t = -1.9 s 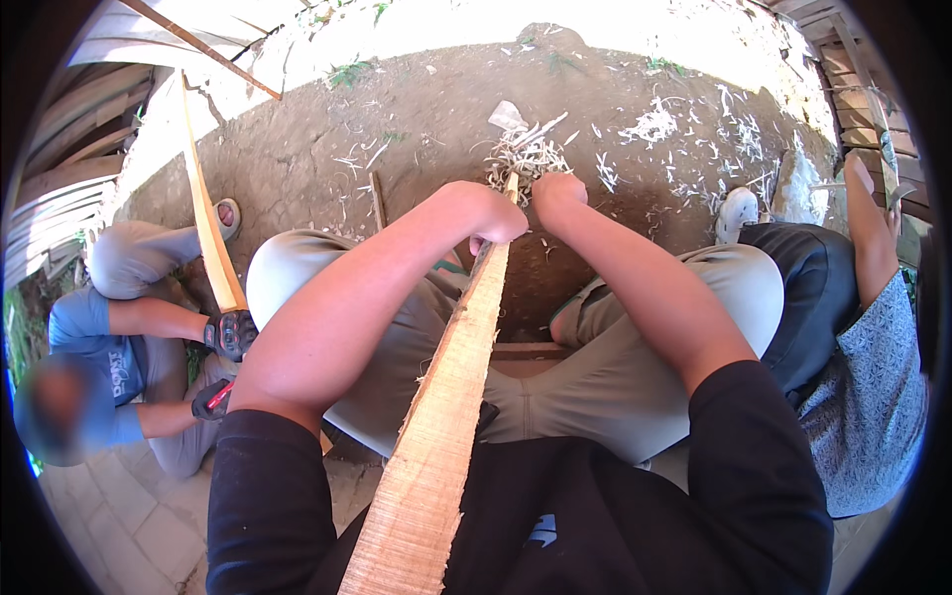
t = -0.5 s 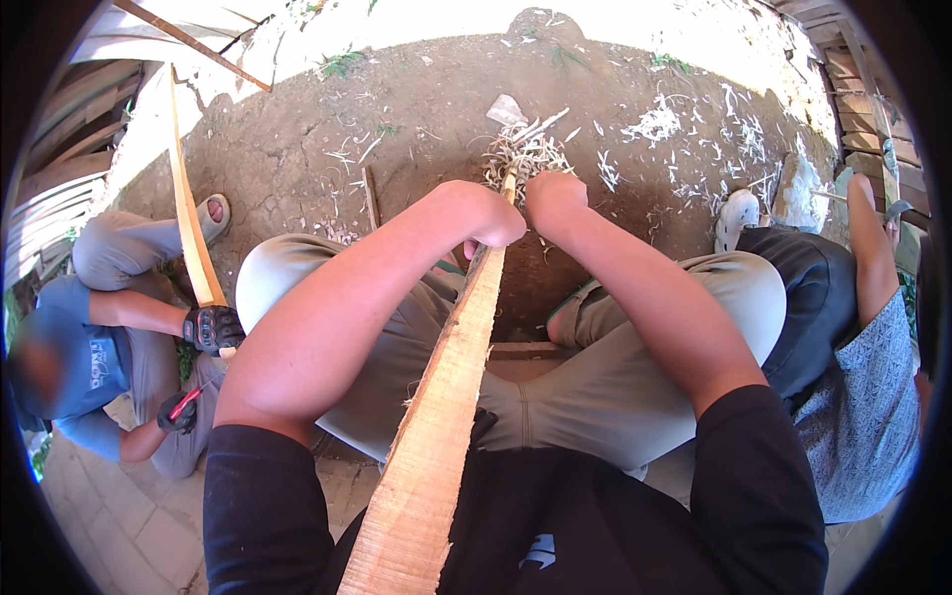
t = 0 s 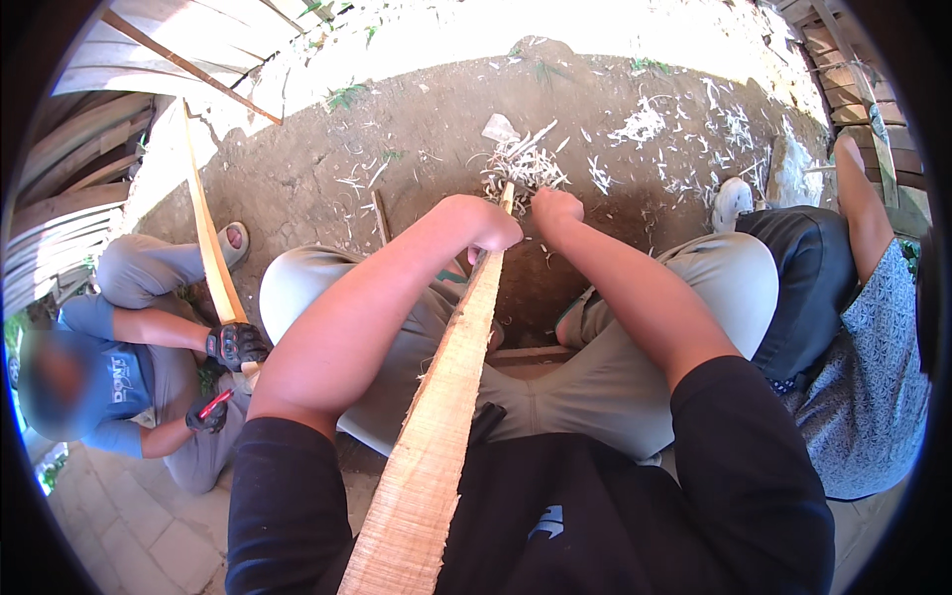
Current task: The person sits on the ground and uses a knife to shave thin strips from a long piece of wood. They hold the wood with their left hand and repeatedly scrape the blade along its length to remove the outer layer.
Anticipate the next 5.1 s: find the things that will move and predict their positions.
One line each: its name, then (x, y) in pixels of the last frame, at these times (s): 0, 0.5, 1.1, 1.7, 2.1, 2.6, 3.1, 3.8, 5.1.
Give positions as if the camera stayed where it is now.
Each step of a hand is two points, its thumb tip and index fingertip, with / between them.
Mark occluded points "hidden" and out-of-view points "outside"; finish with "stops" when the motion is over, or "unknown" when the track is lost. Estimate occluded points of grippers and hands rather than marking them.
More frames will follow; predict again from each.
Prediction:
long tapered wooden stave: (449, 382) (458, 372) (460, 370) (445, 361) (445, 368) (441, 368) (434, 372) (440, 373) (445, 387)
curved knife with pale handle: hidden (527, 192) (547, 208) (540, 210) (542, 207) (537, 209) (526, 208) hidden (556, 188)
left hand: (509, 242)/(489, 256) (517, 239)/(490, 252) (500, 241)/(484, 249) (503, 245)/(472, 266) (505, 243)/(479, 256) (505, 241)/(480, 258) (501, 243)/(481, 253) (507, 241)/(482, 257) (513, 243)/(490, 253)
right hand: (547, 212)/(546, 209) (550, 204)/(549, 201) (562, 215)/(577, 220) (565, 229)/(564, 228) (569, 217)/(565, 213) (560, 242)/(558, 232) (550, 239)/(546, 227) (560, 243)/(559, 229) (584, 207)/(582, 200)

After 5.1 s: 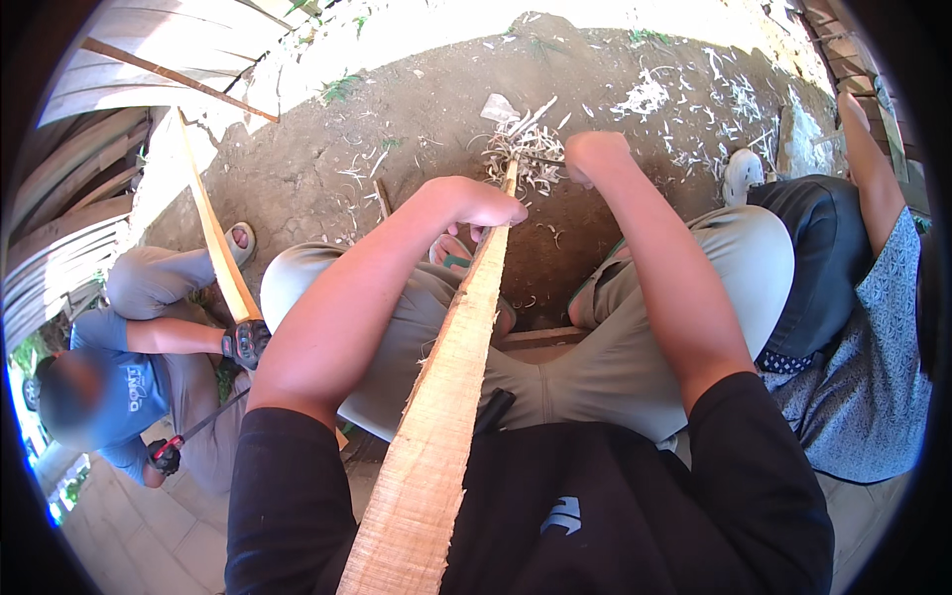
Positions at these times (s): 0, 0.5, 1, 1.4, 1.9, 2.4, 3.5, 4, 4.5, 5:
long tapered wooden stave: (452, 372) (455, 369) (451, 366) (423, 378) (435, 383) stops
curved knife with pale handle: (561, 162) (543, 157) (549, 147) (510, 100) (481, 55) (486, 56) (485, 70) (488, 65) (524, 34) (552, 138)
left hand: (518, 220)/(497, 231) (520, 223)/(497, 237) (528, 221)/(502, 233) (536, 188)/(493, 210) (407, 21)/(398, 34) (398, 22)/(401, 20) (358, 5)/(382, 14) (386, 15)/(392, 12) (390, 18)/(390, 28) (482, 64)/(468, 72)
right hand: (590, 181)/(589, 173) (566, 169)/(564, 167) (571, 153)/(574, 148) (516, 120)/(535, 112) (476, 79)/(490, 79) (483, 84)/(490, 70) (488, 103)/(493, 77) (492, 96)/(497, 70) (513, 66)/(528, 52) (586, 152)/(582, 152)

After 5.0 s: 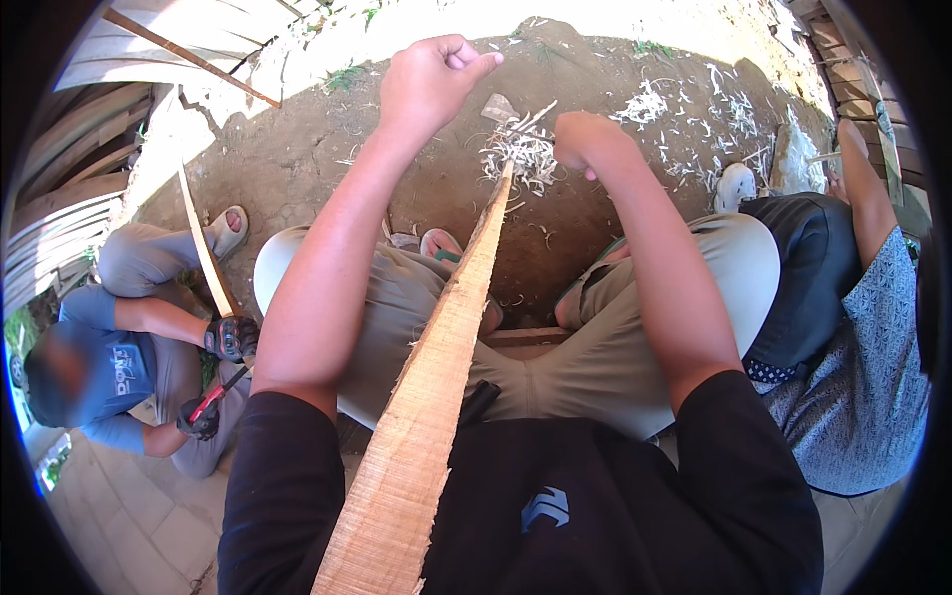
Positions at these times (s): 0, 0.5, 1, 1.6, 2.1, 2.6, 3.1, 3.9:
long tapered wooden stave: (436, 367) (435, 361) (435, 357) (447, 362) (443, 367) (449, 370) (457, 364) (449, 366)
curved knife with pale handle: (550, 140) (542, 168) (536, 172) (531, 177) (524, 182) (532, 175) (543, 180) hidden
left hand: (489, 63)/(474, 70) (521, 199)/(504, 180) (517, 198)/(484, 224) (521, 200)/(484, 227) (520, 200)/(487, 223) stops
right hand: (583, 155)/(579, 156) (570, 171)/(569, 170) (561, 171)/(563, 169) (551, 186)/(551, 186) (545, 186)/(542, 185) (549, 174)/(548, 171) (566, 177)/(567, 171) (548, 196)/(547, 187)

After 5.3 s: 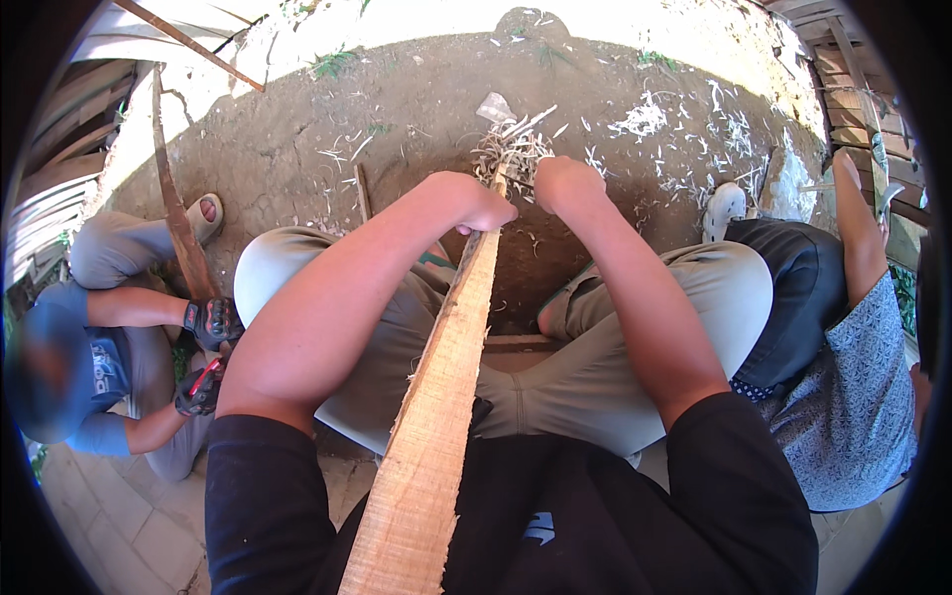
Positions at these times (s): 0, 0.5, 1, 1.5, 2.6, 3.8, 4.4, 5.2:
long tapered wooden stave: (445, 375) (450, 375) (443, 379) (427, 377) (424, 380) (418, 373) stops
curved knife with pale handle: (530, 187) (523, 185) (513, 184) (513, 185) (511, 188) hidden (509, 187) (510, 184)
right hand: (555, 190)/(554, 184) (544, 183)/(544, 182) (535, 191)/(536, 190) (533, 199)/(531, 195) (531, 201)/(528, 198) (529, 201)/(524, 198) (532, 198)/(527, 197) (533, 188)/(530, 188)

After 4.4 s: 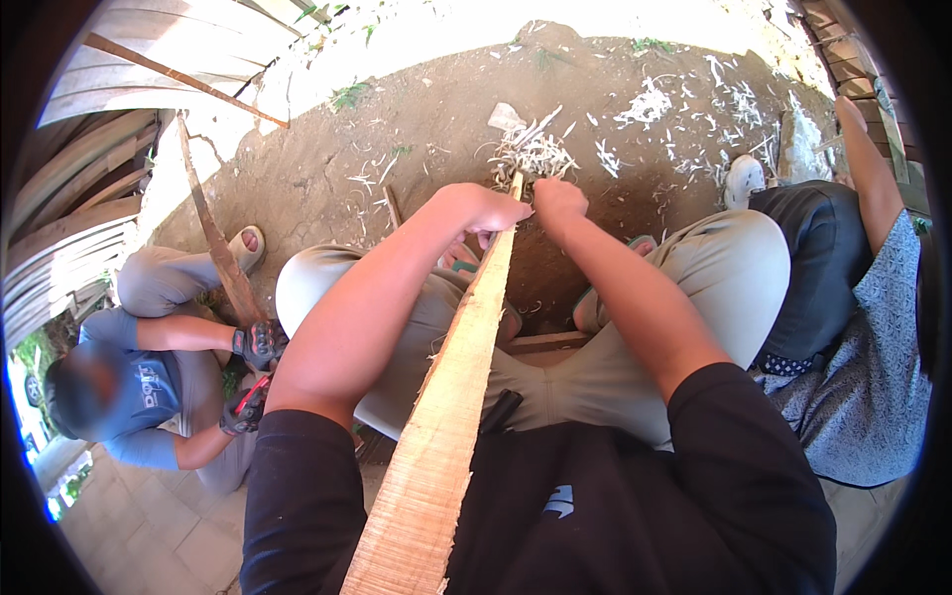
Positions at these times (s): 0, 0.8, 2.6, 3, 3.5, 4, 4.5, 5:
long tapered wooden stave: (458, 375) (451, 377) (463, 369) (465, 373) (471, 377) (476, 371) (487, 370) (463, 365)
curved knife with pale handle: (530, 190) (530, 188) (557, 170) (556, 176) (552, 184) (557, 166) (557, 183) (547, 194)
left hand: (530, 214)/(503, 235) (535, 217)/(510, 238) (546, 208)/(521, 220) stops
right hand: (552, 198)/(548, 198) (551, 189)/(549, 189) (579, 179)/(576, 179) (581, 186)/(578, 181) (576, 193)/(573, 187) (575, 168)/(577, 167) (579, 187)/(581, 185) (568, 210)/(565, 205)

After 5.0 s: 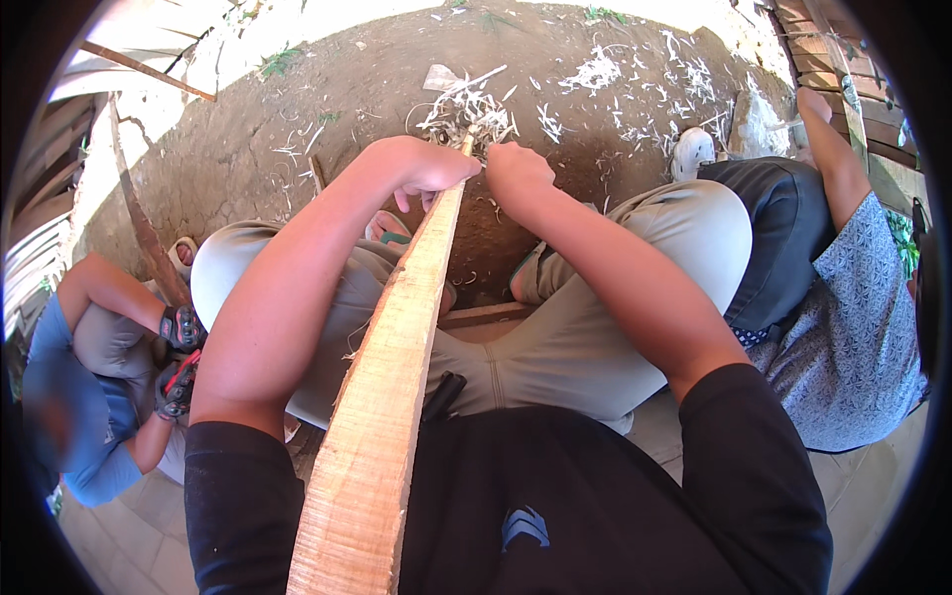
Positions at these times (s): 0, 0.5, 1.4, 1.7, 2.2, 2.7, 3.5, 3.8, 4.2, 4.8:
long tapered wooden stave: (396, 345) (400, 342) (384, 336) (374, 334) (362, 336) (363, 335) (359, 332) (351, 317) (359, 312) (354, 307)
right hand: (506, 174)/(503, 170) (505, 160)/(506, 161) (482, 170)/(486, 165) (487, 161)/(490, 157) (488, 168)/(489, 164) (487, 160)/(489, 156) (481, 184)/(482, 181) (486, 202)/(487, 194) (502, 206)/(498, 201) (482, 207)/(482, 197)

